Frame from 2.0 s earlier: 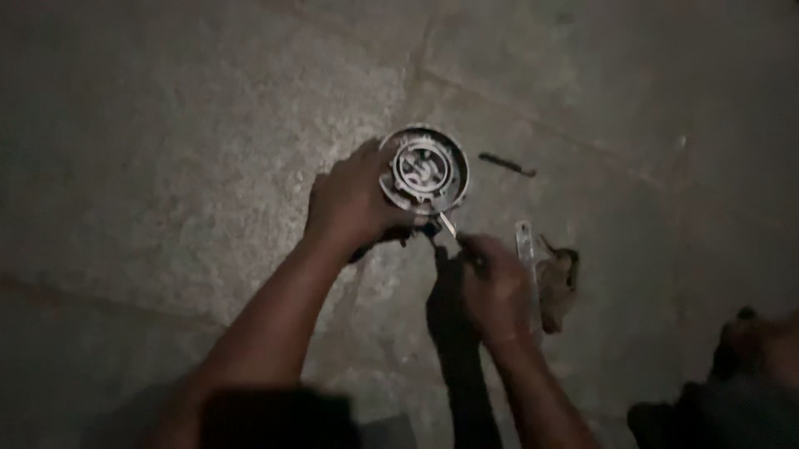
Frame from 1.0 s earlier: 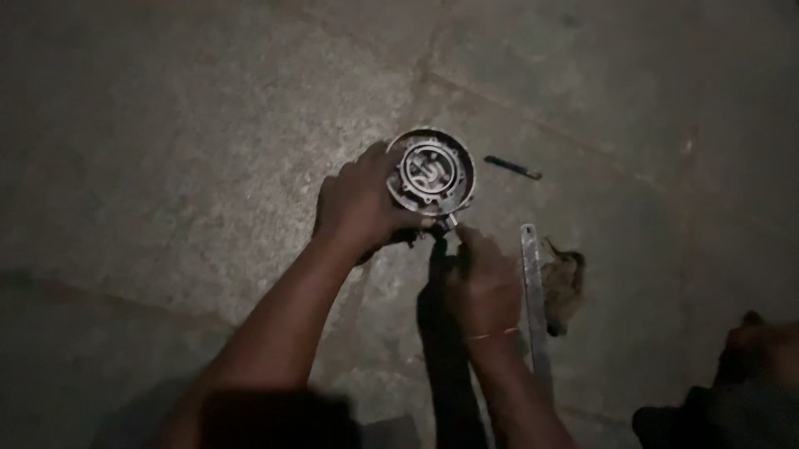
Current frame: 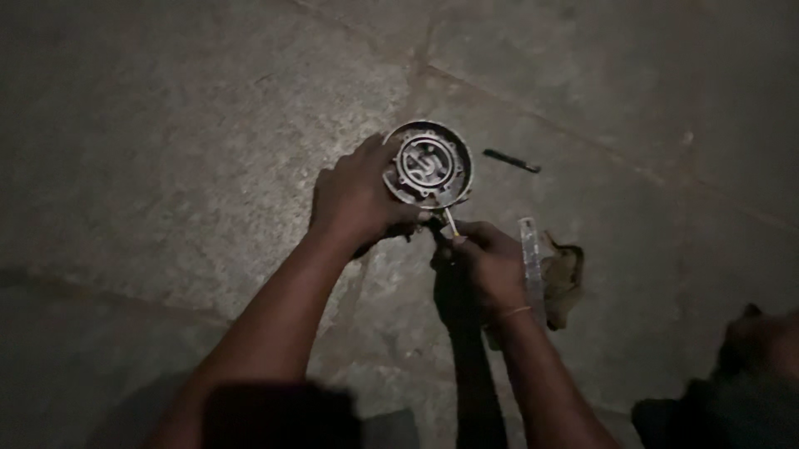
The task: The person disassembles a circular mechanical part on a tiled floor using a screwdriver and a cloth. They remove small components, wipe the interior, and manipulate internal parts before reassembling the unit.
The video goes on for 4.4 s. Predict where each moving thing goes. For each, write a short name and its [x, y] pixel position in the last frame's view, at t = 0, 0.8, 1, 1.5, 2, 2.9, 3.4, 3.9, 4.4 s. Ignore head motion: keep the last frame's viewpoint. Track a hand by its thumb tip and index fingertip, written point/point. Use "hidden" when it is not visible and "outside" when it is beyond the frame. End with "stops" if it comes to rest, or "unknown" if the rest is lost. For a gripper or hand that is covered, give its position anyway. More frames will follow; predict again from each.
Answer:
screwdriver with green handle and yellow shaft: [473, 267] [474, 265] [472, 261] [469, 265] [453, 259] [468, 282] [454, 272] [454, 272] [464, 274]
left hand: [425, 225]/[402, 143] [427, 223]/[392, 136] [424, 224]/[391, 136] [400, 234]/[365, 146] [373, 260]/[339, 174] [407, 236]/[373, 125] [414, 234]/[378, 120] stops
right hand: [458, 234]/[453, 227] [459, 233]/[458, 218] [460, 233]/[459, 216] [451, 230]/[452, 216] [428, 230]/[430, 219] [433, 246]/[437, 228] [436, 236]/[435, 225] [434, 241]/[437, 231] [431, 239]/[433, 219]

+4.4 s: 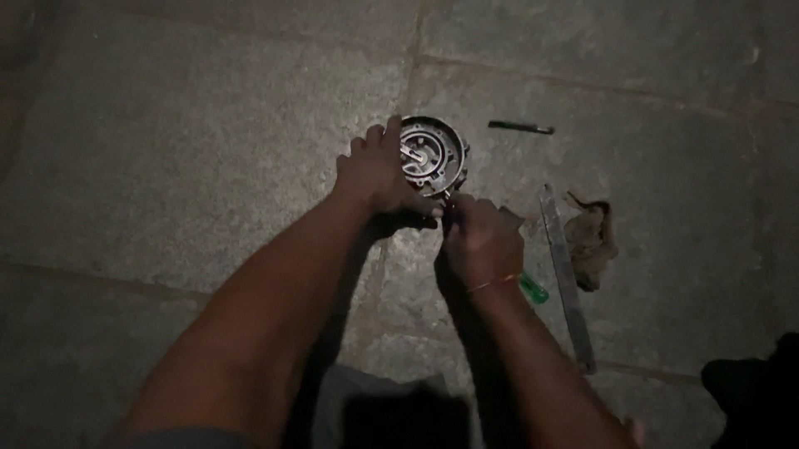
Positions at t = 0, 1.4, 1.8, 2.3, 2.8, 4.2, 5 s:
screwdriver with green handle and yellow shaft: [491, 246] [490, 240] [499, 240] [473, 248] [470, 242] [496, 241] [498, 234]
right hand: [454, 216]/[452, 197] [457, 207]/[453, 202] [461, 207]/[461, 194] [451, 224]/[446, 214] [448, 212]/[442, 207] [461, 213]/[465, 203] [460, 205]/[464, 195]

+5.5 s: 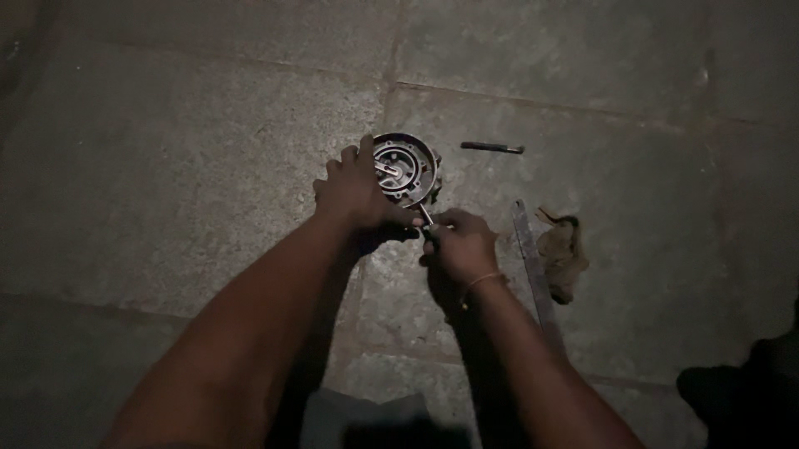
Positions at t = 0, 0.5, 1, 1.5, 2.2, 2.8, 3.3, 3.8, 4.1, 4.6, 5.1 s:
screwdriver with green handle and yellow shaft: [453, 253] [475, 252] [459, 243] [578, 265] [583, 269] [523, 285] [498, 276] [478, 258] [481, 251] stops
brown cloth rag: [562, 258] [562, 258] [562, 258] [558, 242] [503, 251] [465, 249] [464, 233] [438, 209] [442, 224] stops
left hand: [419, 230]/[365, 135] [420, 229]/[364, 135] [422, 225]/[362, 134] [419, 229]/[365, 132] [487, 258]/[493, 233] [453, 223]/[458, 210] [452, 233]/[456, 213] [428, 220]/[369, 152] [425, 229]/[371, 155] [426, 219]/[373, 153] [423, 222]/[374, 157]
right hand: [435, 221]/[432, 220] [435, 223]/[442, 221] [432, 217]/[442, 212] [547, 252]/[565, 247] [548, 249]/[551, 248] [505, 251]/[516, 245] [465, 242]/[472, 240] [453, 228]/[458, 227] [450, 222]/[458, 226] [455, 222]/[464, 219] [450, 218]/[458, 224]

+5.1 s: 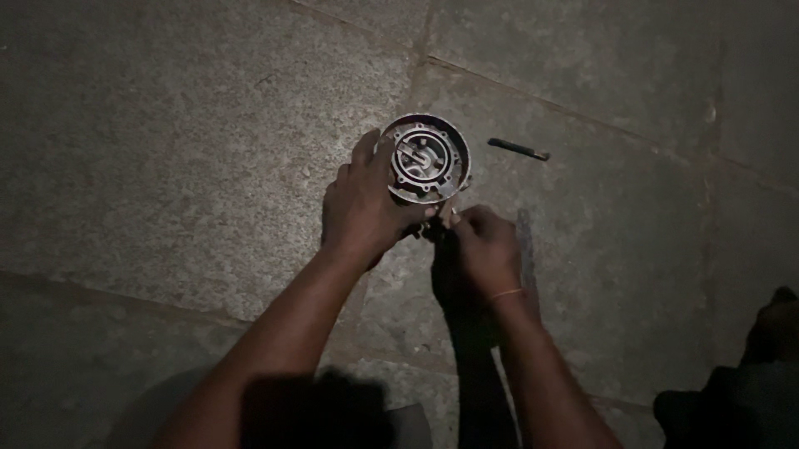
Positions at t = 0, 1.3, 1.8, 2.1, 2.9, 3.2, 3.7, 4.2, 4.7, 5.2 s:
screwdriver with green handle and yellow shaft: [482, 256] [484, 264] [488, 263] [489, 262] [491, 263] [487, 266] [489, 269] [494, 266] stops
brown cloth rag: [457, 224] [473, 251] [471, 252] [472, 246] [477, 248] [483, 246] [480, 246] [476, 245] [470, 243] [467, 245]
right hand: [455, 216]/[460, 223] [491, 277]/[491, 271] [494, 274]/[497, 273] [496, 271]/[499, 280] [490, 286]/[507, 275] [492, 283]/[489, 283] [493, 286]/[502, 279] [496, 280]/[507, 274] [493, 284]/[502, 278] [502, 277]/[505, 277]

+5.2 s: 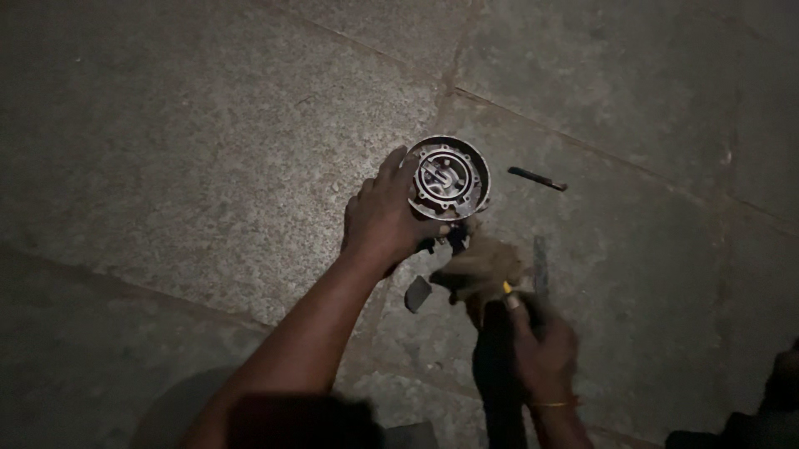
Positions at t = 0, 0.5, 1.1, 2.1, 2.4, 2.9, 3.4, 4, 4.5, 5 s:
circular metal mechanical housing: [447, 178] [447, 177] [449, 177] [413, 162] [409, 163] [408, 163] [412, 165] [415, 166] stops
screwdriver with green handle and yellow shaft: [511, 296] [502, 287] [511, 291] [468, 268] [464, 269] [456, 278] [455, 273] [454, 270] [458, 269] [461, 273]
brown cloth rag: [481, 268] [484, 273] [488, 274] [452, 251] [452, 255] [442, 258] [428, 249] [435, 251] stops
left hand: [443, 237]/[413, 154] [446, 232]/[414, 150] [451, 229]/[417, 151] [395, 247]/[342, 173] [401, 231]/[381, 123] [403, 219]/[393, 127] [404, 217]/[392, 128] [407, 220]/[399, 128] stops
right hand: [515, 302]/[517, 303] [513, 298]/[514, 294] [489, 337]/[514, 335] [470, 322]/[488, 301] [470, 309]/[487, 287] [463, 293]/[471, 284] [462, 291]/[463, 286] [459, 302]/[470, 291] [466, 295]/[472, 285] [467, 288]/[475, 279]

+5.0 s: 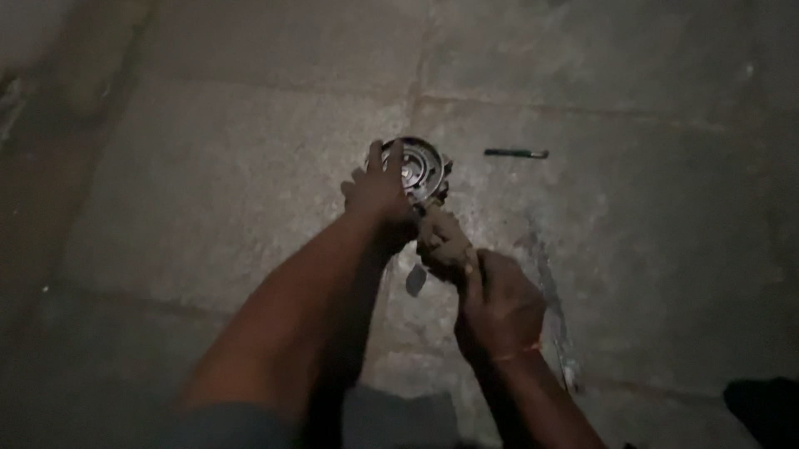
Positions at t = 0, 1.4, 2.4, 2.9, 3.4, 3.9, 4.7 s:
circular metal mechanical housing: [411, 171] [409, 177] [400, 183] [400, 183] [400, 183] [400, 183] [419, 191]
screwdriver with green handle and yellow shaft: [468, 256] [471, 275] [515, 318] [535, 332] [539, 310] [486, 283] [481, 283]
brown cloth rag: [443, 243] [444, 247] [464, 277] [412, 207] [343, 192] [319, 181] [334, 214]
left hand: [417, 221]/[391, 144] [426, 229]/[383, 156] [480, 245]/[480, 244] [367, 144]/[386, 160] [339, 149]/[280, 110] [357, 193]/[350, 187] [405, 189]/[397, 176]
right hand: [475, 268]/[484, 259] [476, 270]/[473, 272] [511, 312]/[495, 304] [528, 327]/[520, 336] [529, 310]/[529, 292] [484, 287]/[485, 270] [480, 283]/[484, 265]

